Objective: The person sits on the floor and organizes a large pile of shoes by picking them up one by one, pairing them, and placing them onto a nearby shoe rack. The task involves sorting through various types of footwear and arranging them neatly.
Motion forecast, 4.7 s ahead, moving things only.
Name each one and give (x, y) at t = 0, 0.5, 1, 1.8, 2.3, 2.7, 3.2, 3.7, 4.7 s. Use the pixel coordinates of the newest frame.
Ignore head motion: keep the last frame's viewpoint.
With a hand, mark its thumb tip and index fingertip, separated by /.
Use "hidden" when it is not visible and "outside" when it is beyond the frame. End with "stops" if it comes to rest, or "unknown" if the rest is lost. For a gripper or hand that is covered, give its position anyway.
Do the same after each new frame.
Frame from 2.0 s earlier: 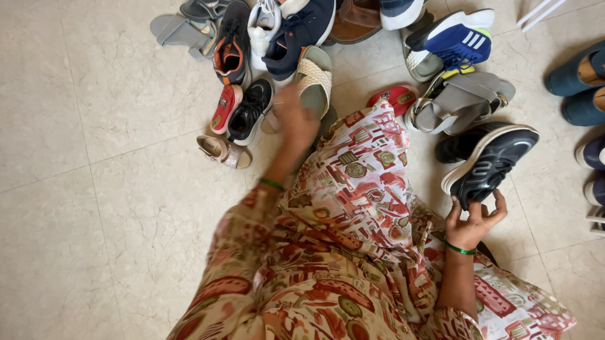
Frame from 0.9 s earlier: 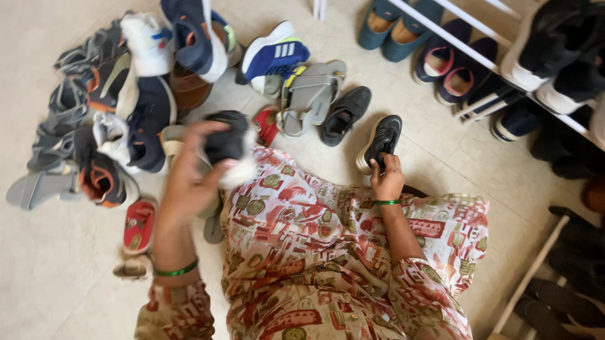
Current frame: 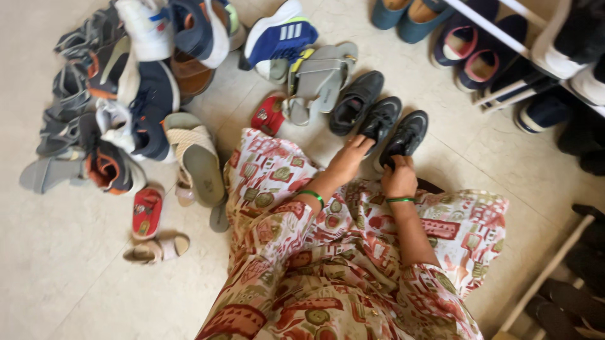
black lace-up sneaker with white sole: (405, 138) (402, 143) (402, 144) (402, 144) (402, 144) (397, 140) (454, 159) stops
black lace-up sneaker with white sole: (377, 124) (372, 133) (361, 140) (361, 140) (361, 140) (361, 140) (361, 140) (361, 140) (422, 122)
black velcro school shoe: hidden hidden hidden hidden hidden hidden (243, 175) (267, 139) (315, 150)
cream woven cross-strap sandal: (196, 159) (196, 159) (196, 159) (166, 141) (178, 153) stops
grey flip-flop: (220, 213) (220, 213) (220, 213) (220, 213) (227, 192) (215, 144) (226, 133) stops
left hand: (359, 155)/(374, 142) (360, 169)/(373, 153) (229, 153)/(220, 137) (151, 148)/(148, 132) (210, 201)/(211, 187) (175, 174)/(177, 158) (261, 201)/(234, 178) (242, 175)/(232, 160) (284, 178)/(287, 151)
right hand: (387, 167)/(392, 158) (370, 168)/(376, 154) (363, 170)/(362, 161) (367, 169)/(363, 166) (364, 170)/(362, 168) (367, 169)/(364, 166) (383, 179)/(382, 174) (382, 165)/(379, 162) (405, 147)/(407, 144)

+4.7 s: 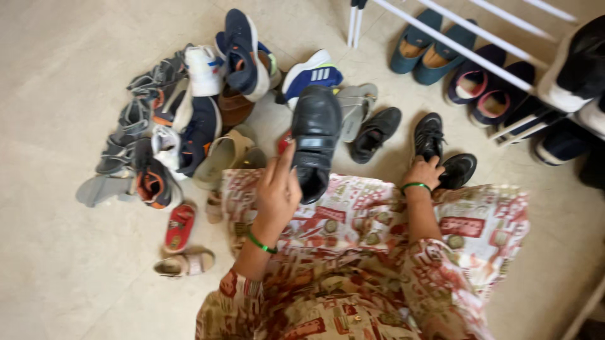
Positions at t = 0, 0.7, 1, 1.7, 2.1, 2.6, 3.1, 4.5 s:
black velcro school shoe: (375, 134) (375, 134) (362, 130) (367, 133) (366, 131) (368, 134) (378, 134) (483, 10)
black velcro school shoe: (315, 142) (398, 137) (388, 145) (398, 137) (397, 139) (397, 142) (411, 151) (516, 21)
left hand: (290, 167)/(291, 140) (387, 142)/(392, 125) (345, 132)/(349, 121) (353, 166)/(361, 152) (357, 167)/(361, 148) (359, 152)/(353, 135) (348, 143)/(348, 132) (373, 182)/(377, 155)
right hand: (414, 162)/(417, 160) (396, 159)/(411, 142) (391, 166)/(407, 149) (377, 166)/(380, 151) (369, 175)/(367, 155) (362, 166)/(371, 156) (380, 141)/(395, 137) (429, 88)/(448, 80)

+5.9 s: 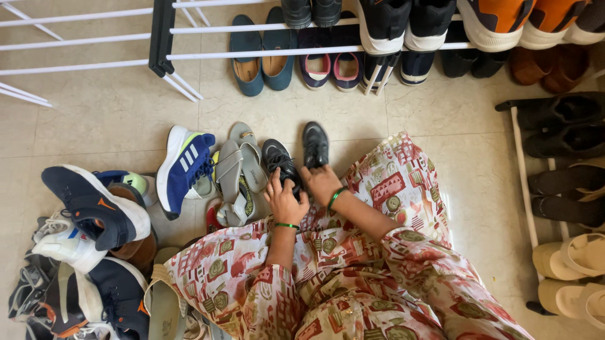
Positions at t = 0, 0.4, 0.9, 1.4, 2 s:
black lace-up sneaker with white sole: (315, 147) (302, 148) (308, 149) stops
black lace-up sneaker with white sole: (281, 166) (279, 165) (284, 158) (289, 155) (288, 153)
left hand: (302, 191)/(293, 186) (301, 192)/(283, 177) (298, 191)/(291, 174) (298, 192)/(286, 168) (294, 190)/(285, 164)

